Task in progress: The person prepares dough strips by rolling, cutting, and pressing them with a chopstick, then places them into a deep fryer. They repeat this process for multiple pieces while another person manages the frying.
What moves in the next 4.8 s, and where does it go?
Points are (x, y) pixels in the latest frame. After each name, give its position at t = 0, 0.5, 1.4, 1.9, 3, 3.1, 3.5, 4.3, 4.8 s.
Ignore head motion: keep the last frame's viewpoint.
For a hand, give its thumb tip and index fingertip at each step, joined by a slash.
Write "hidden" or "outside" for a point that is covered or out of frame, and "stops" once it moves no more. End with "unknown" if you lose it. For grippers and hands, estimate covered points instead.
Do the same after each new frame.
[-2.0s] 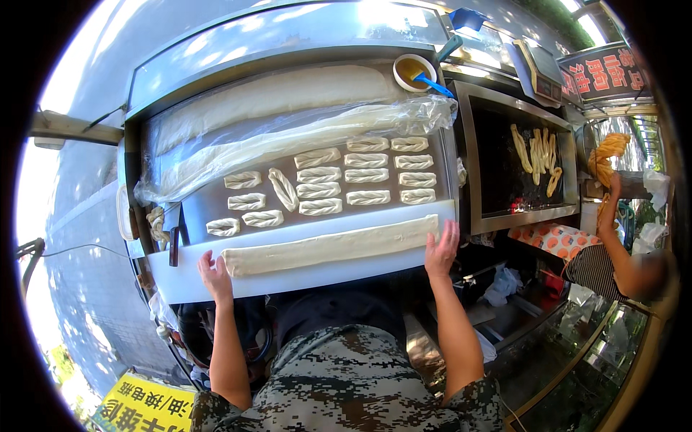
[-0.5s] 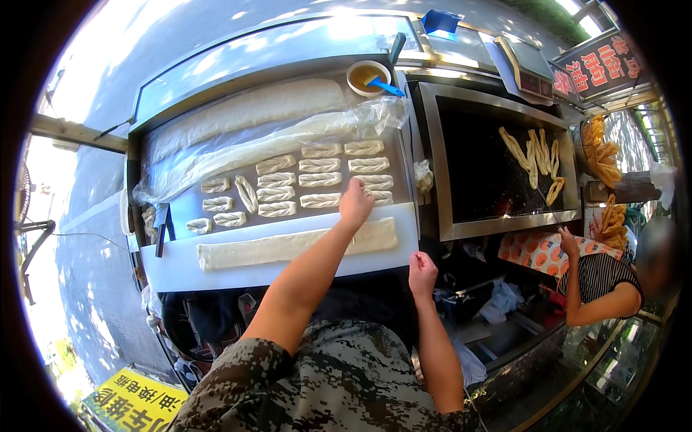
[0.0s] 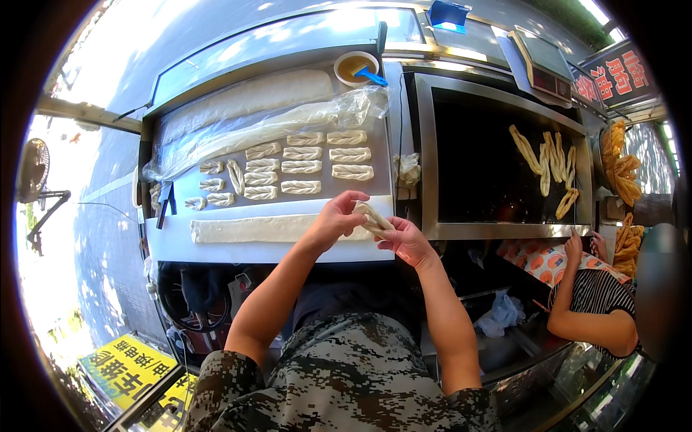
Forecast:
folded dough piece: (373, 218) (381, 222) (369, 232) (401, 225) (498, 173) (497, 172) hidden hidden hidden
folded dough piece: (353, 172) (353, 172) (353, 172) (353, 172) (353, 172) (353, 172) (363, 174) (376, 194) (392, 201)
left hand: (365, 211)/(369, 200) (364, 216)/(370, 210) (294, 206)/(293, 199) (326, 172)/(325, 166) (484, 128)/(483, 128) (485, 129)/(483, 127) (370, 158)/(365, 153) (362, 191)/(366, 173) (326, 182)/(327, 175)
right hand: (385, 228)/(378, 216) (393, 223)/(391, 214) (454, 251)/(454, 244) (485, 273)/(489, 265) (515, 209)/(518, 208) (513, 206)/(517, 207) (483, 238)/(483, 236) (391, 205)/(384, 195) (465, 219)/(470, 214)

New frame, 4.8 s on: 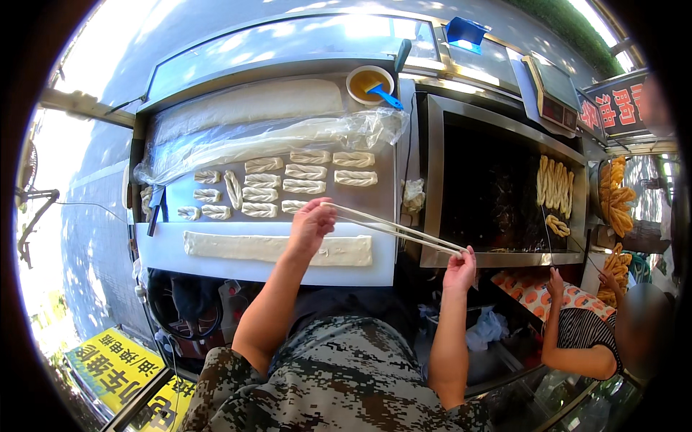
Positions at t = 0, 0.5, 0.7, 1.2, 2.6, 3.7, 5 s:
folded dough piece: (395, 230) (460, 227) (500, 206) (481, 204) hidden hidden (486, 195)
folded dough piece: (355, 178) (355, 178) (355, 178) (355, 178) (395, 226) (483, 200) hidden
left hand: (330, 208)/(331, 200) (401, 159)/(398, 154) (468, 137)/(464, 134) (475, 156)/(474, 153) (381, 225)/(385, 208) (466, 141)/(463, 137) (347, 163)/(340, 163)
right hand: (463, 250)/(468, 244) (516, 294)/(519, 287) (529, 278)/(533, 271) (492, 237)/(496, 237) (411, 236)/(408, 225) (501, 250)/(506, 245) (419, 234)/(420, 232)

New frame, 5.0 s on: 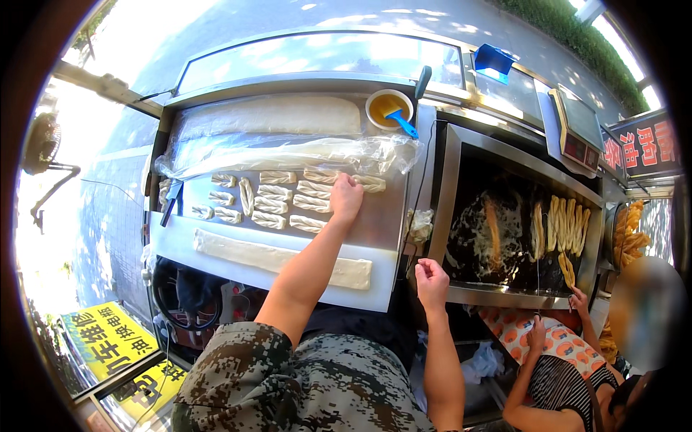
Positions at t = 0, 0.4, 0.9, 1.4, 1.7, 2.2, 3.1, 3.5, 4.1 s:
folded dough piece: (370, 184) (367, 184) (416, 252) (438, 272) (469, 260) (470, 238) hidden hidden hidden
folded dough piece: (307, 224) (307, 224) (307, 224) (307, 224) (307, 224) (307, 224) (310, 225) (326, 231) (410, 271)
left hand: (359, 185)/(352, 185) (362, 186)/(354, 185) (410, 245)/(419, 233) (389, 231)/(389, 226) (421, 184)/(423, 177) (467, 180)/(467, 177) (296, 221)/(289, 221) (329, 231)/(324, 228) (379, 256)/(381, 249)
right hand: (419, 265)/(421, 262) (414, 248)/(415, 245) (424, 267)/(419, 250) (485, 311)/(491, 307) (511, 334)/(517, 327) (477, 277)/(483, 273) (415, 293)/(417, 291) (361, 249)/(370, 234) (444, 285)/(450, 276)

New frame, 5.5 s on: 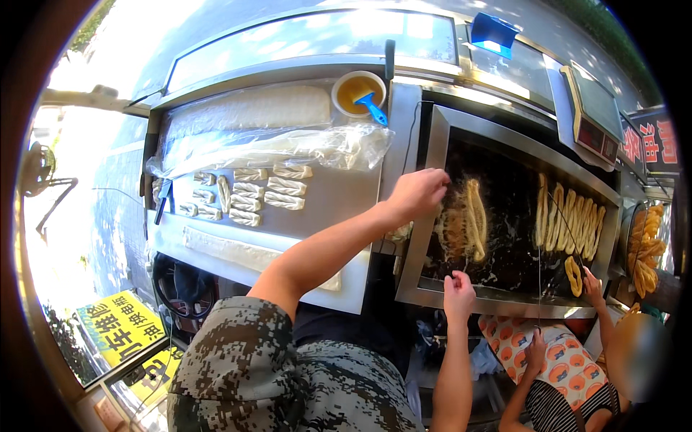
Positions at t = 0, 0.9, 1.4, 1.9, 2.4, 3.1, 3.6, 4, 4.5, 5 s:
folded dough piece: (284, 201) (292, 201) (340, 266) (408, 278) (463, 240) hidden hidden hidden hidden hidden
left hand: (439, 185)/(439, 179) (294, 201)/(290, 196) (321, 263)/(327, 248) (340, 213)/(341, 205) (457, 164)/(461, 160) (425, 207)/(429, 202) (196, 176)/(191, 169) (182, 232)/(183, 236) stops
right hand: (448, 278)/(453, 275) (341, 244)/(347, 236) (362, 274)/(362, 264) (480, 342)/(489, 338) (472, 295)/(477, 291) (432, 292)/(434, 289) (339, 285)/(343, 281) (312, 274)/(340, 260) (250, 275)/(266, 243) (287, 278)/(308, 252)

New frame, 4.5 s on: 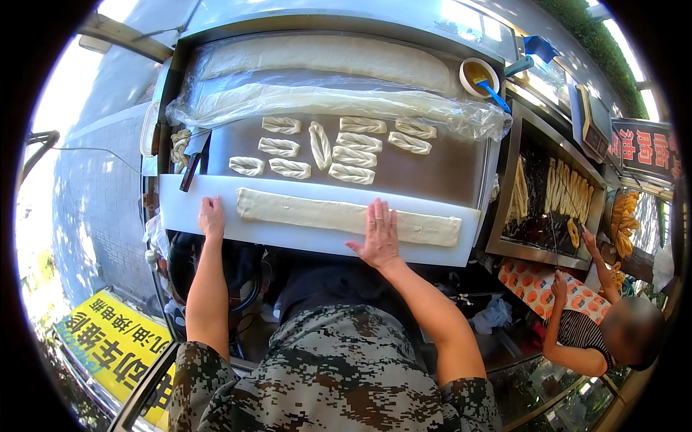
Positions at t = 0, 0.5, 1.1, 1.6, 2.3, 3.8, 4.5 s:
dark-handled knife: (196, 159) (196, 159) (196, 159) (204, 165) (470, 247) (442, 219) (431, 212)
left hand: (216, 197)/(213, 204) (219, 197)/(216, 203) (213, 189)/(207, 188) (204, 185)/(200, 177) (390, 237)/(400, 197) (385, 227)/(396, 196) (383, 232)/(392, 197)
right hand: (346, 243)/(373, 203) (388, 242)/(421, 211) (270, 234)/(283, 194) (382, 254)/(390, 249) (462, 252)/(463, 253) (436, 231)/(439, 232) (427, 227)/(428, 233)

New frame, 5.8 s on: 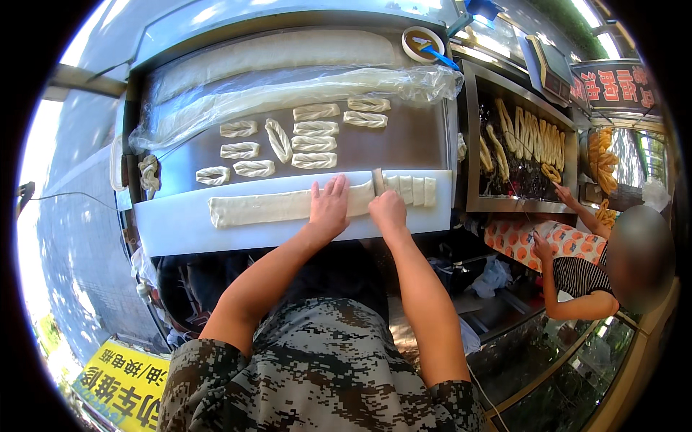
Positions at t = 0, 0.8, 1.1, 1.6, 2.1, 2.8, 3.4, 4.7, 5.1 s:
dark-handled knife: (378, 185) (373, 204) (357, 202) (359, 210) (345, 201) (420, 249) (447, 234) (432, 215) (421, 197)
small cut dough slice: (430, 191) (430, 191) (430, 191) (430, 191) (430, 191) (430, 191) (430, 191) (428, 207) (424, 197)
left hand: (344, 214)/(346, 179) (335, 217)/(335, 180) (335, 217)/(334, 180) (327, 217)/(324, 180) (327, 219)/(324, 180) (410, 185)/(409, 175) (429, 210)/(432, 205) (426, 190)/(422, 185) (424, 177)/(420, 173)
right hand: (380, 202)/(382, 203) (372, 218)/(378, 215) (354, 215)/(361, 215) (357, 225)/(364, 223) (342, 214)/(349, 214) (413, 255)/(411, 259) (441, 241)/(440, 240) (430, 218)/(433, 221) (424, 208)/(428, 208)

